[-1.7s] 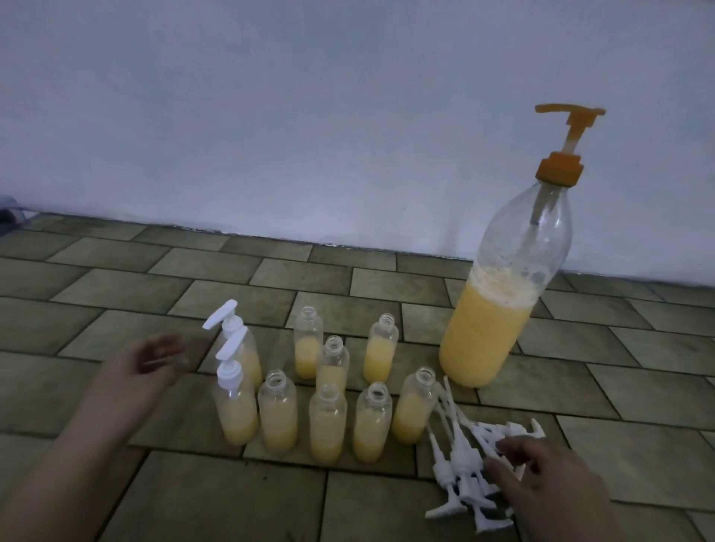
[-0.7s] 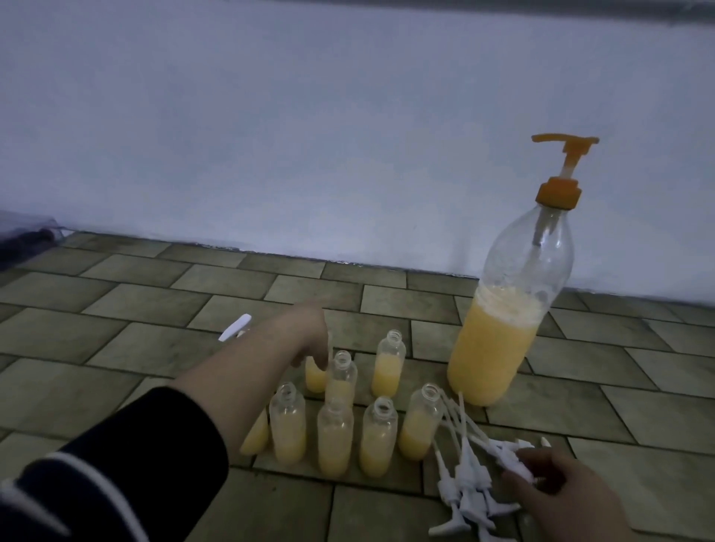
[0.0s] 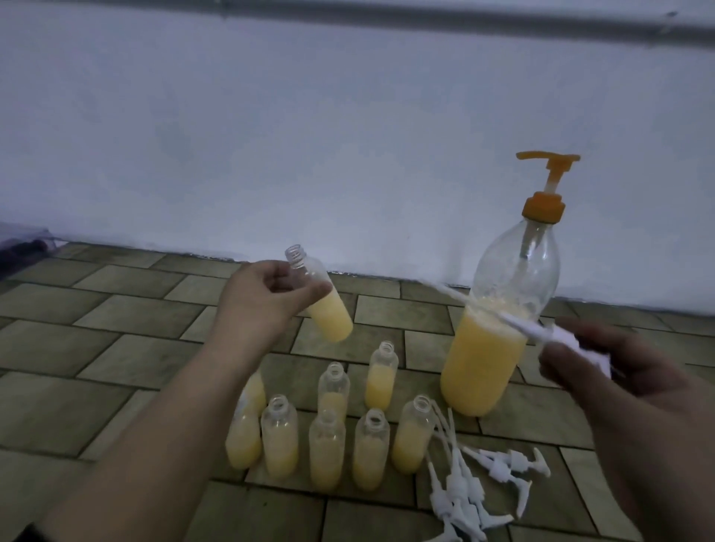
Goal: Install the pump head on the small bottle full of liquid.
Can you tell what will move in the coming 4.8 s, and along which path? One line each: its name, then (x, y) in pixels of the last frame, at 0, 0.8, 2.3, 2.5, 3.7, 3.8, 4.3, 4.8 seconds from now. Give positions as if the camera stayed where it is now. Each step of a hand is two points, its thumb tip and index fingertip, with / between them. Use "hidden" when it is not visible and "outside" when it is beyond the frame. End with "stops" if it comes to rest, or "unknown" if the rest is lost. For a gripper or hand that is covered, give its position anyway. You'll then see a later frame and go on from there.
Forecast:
small clear bottle of yellow liquid: (321, 296) (345, 317) (364, 313) (357, 309) (312, 369) (311, 371) (285, 367) (285, 367)
white pump head with tube: (553, 338) (481, 229) (398, 267) (395, 266) (314, 318) (312, 319) (305, 330) (305, 330)
white pump head with tube: (440, 502) (440, 502) (440, 502) (440, 502) (440, 502) (440, 502) (440, 502) (421, 500)
left hand: (329, 280)/(313, 269) (383, 325)/(369, 273) (398, 317)/(394, 282) (395, 314)/(384, 269) (320, 351)/(317, 339) (316, 344)/(309, 332) (284, 508)/(283, 419) (305, 406)/(296, 379)
right hand: (569, 378)/(544, 322) (470, 237)/(458, 212) (391, 272)/(400, 266) (385, 270)/(393, 257) (438, 496)/(453, 485) (432, 495)/(447, 493) (414, 534)/(433, 523) (401, 505)/(419, 498)

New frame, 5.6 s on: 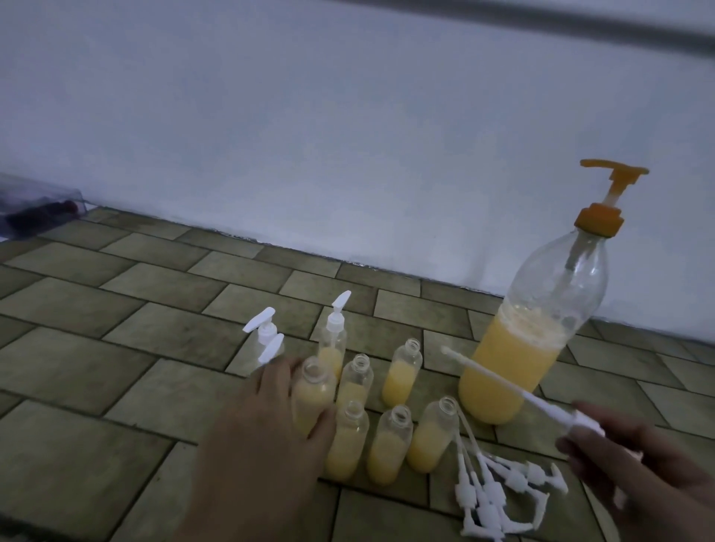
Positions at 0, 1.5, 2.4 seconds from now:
small clear bottle of yellow liquid: (311, 400) (375, 409) (362, 402)
white pump head with tube: (575, 422) (407, 304) (395, 302)
left hand: (348, 395)/(321, 348) (411, 368)/(418, 357) (395, 368)/(412, 348)
right hand: (578, 475)/(562, 408) (408, 298)/(394, 299) (410, 301)/(381, 295)

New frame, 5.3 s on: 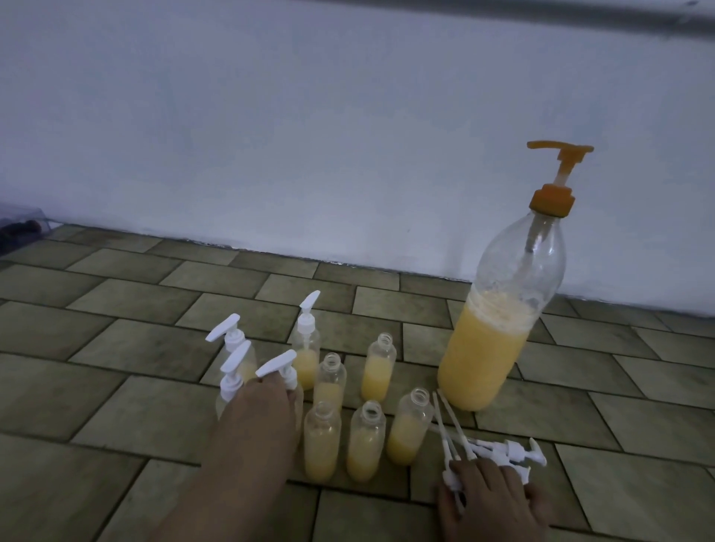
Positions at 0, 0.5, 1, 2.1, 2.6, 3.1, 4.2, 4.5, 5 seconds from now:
small clear bottle of yellow liquid: (322, 443) (322, 443) (322, 443) (321, 438) (358, 448) (341, 439) (343, 439) (342, 442) (341, 435)
white pump head with tube: (452, 477) (463, 473) (473, 469) (481, 484) (411, 450) (364, 380) (368, 376) (362, 371) (371, 369)

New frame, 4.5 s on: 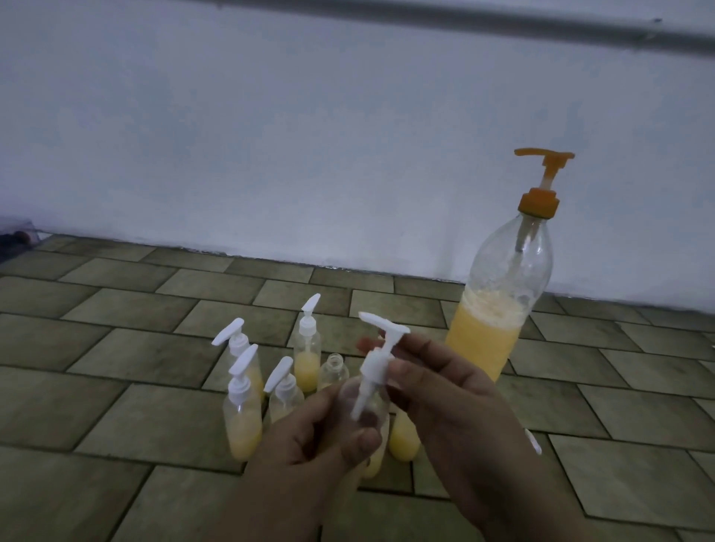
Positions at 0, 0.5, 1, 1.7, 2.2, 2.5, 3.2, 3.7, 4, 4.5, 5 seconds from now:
small clear bottle of yellow liquid: (353, 434) (353, 427) (340, 403) (336, 430) stops
small clear bottle of yellow liquid: (333, 373) (333, 373) (333, 373) (333, 373) (333, 373) (333, 373) (334, 351) (334, 338) (331, 294) (331, 309) (353, 313)
white pump head with tube: (377, 362) (386, 358) (374, 348) (338, 395) (334, 391) (334, 391) (334, 391) (334, 391) (334, 391) (334, 391) hidden
white pump head with tube: (478, 485) (478, 485) (478, 485) (478, 485) (479, 477) (473, 487) (483, 470) (490, 457) (541, 380) (493, 289) (470, 223)
left hand: (389, 465)/(383, 389) (392, 468)/(384, 389) (377, 411)/(373, 352) (357, 424)/(341, 375) (335, 425)/(316, 351) (330, 294)/(365, 280) unknown
right hand: (376, 378)/(373, 349) (363, 368)/(355, 349) (360, 356)/(357, 339) (513, 387)/(518, 364) (454, 459)/(459, 451) (453, 502)/(463, 507) unknown

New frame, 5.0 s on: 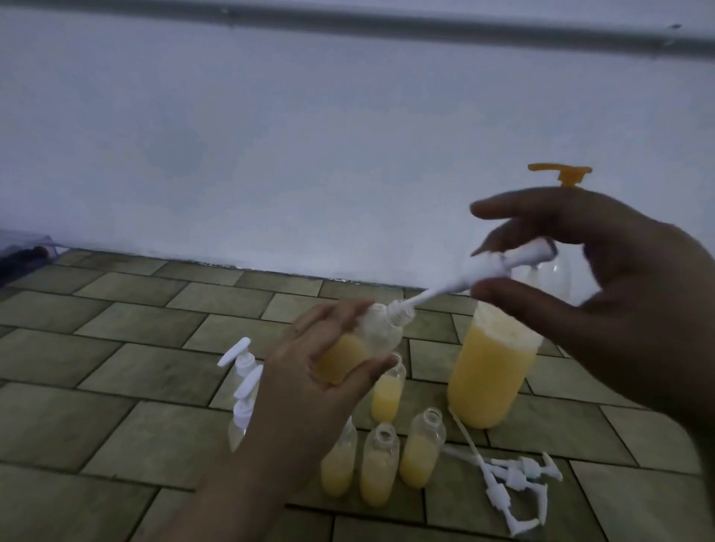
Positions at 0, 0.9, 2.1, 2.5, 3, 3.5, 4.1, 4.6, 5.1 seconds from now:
small clear bottle of yellow liquid: (360, 341) (374, 372) (380, 379) (384, 384) (387, 380) (380, 325) (356, 385) (330, 420) (321, 428)
white pump head with tube: (484, 268) (397, 294) (403, 292) (416, 305) (421, 306) (424, 285) (362, 343) (354, 365) hidden
white pump head with tube: (498, 495) (498, 495) (498, 495) (498, 495) (498, 495) (498, 495) (498, 495) (501, 491) (510, 472)
left hand: (399, 355)/(379, 294) (406, 364)/(393, 313) (419, 361)/(403, 328) (428, 360)/(406, 327) (417, 367)/(408, 320) (418, 328)/(399, 282) (372, 373)/(358, 359) (339, 380)/(339, 377) (419, 370)/(394, 341)
right hand: (481, 285)/(466, 209) (401, 309)/(392, 278) (404, 288)/(405, 290) (413, 301)/(417, 297) (418, 307)/(406, 285) (400, 287)/(405, 259) (527, 407)/(532, 387) (484, 461)/(483, 454) (496, 450)/(496, 448)

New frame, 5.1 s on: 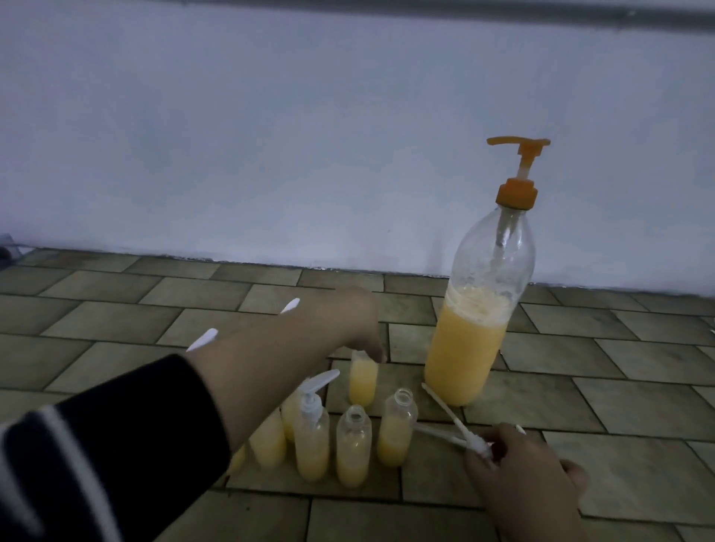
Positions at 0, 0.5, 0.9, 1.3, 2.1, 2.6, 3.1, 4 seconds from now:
small clear bottle of yellow liquid: (363, 374) (367, 365) (376, 304) (346, 302) (357, 310) (365, 315) (372, 323) (370, 332)
white pump head with tube: (478, 445) (507, 362) (514, 239) (507, 183) (371, 231) (392, 234) (408, 247) (394, 264)
left hand: (390, 352)/(367, 325) (381, 355)/(374, 332) (385, 301)/(364, 270) (377, 297)/(358, 253) (385, 284)/(382, 253) (389, 283)/(392, 251) (401, 297)/(398, 259) (403, 297)/(401, 271)
right hand: (467, 424)/(467, 423) (486, 372)/(500, 350) (514, 244)/(507, 210) (491, 189)/(487, 167) (372, 162)/(366, 206) (376, 244)/(389, 236) (386, 254)/(384, 223) (384, 262)/(396, 248)

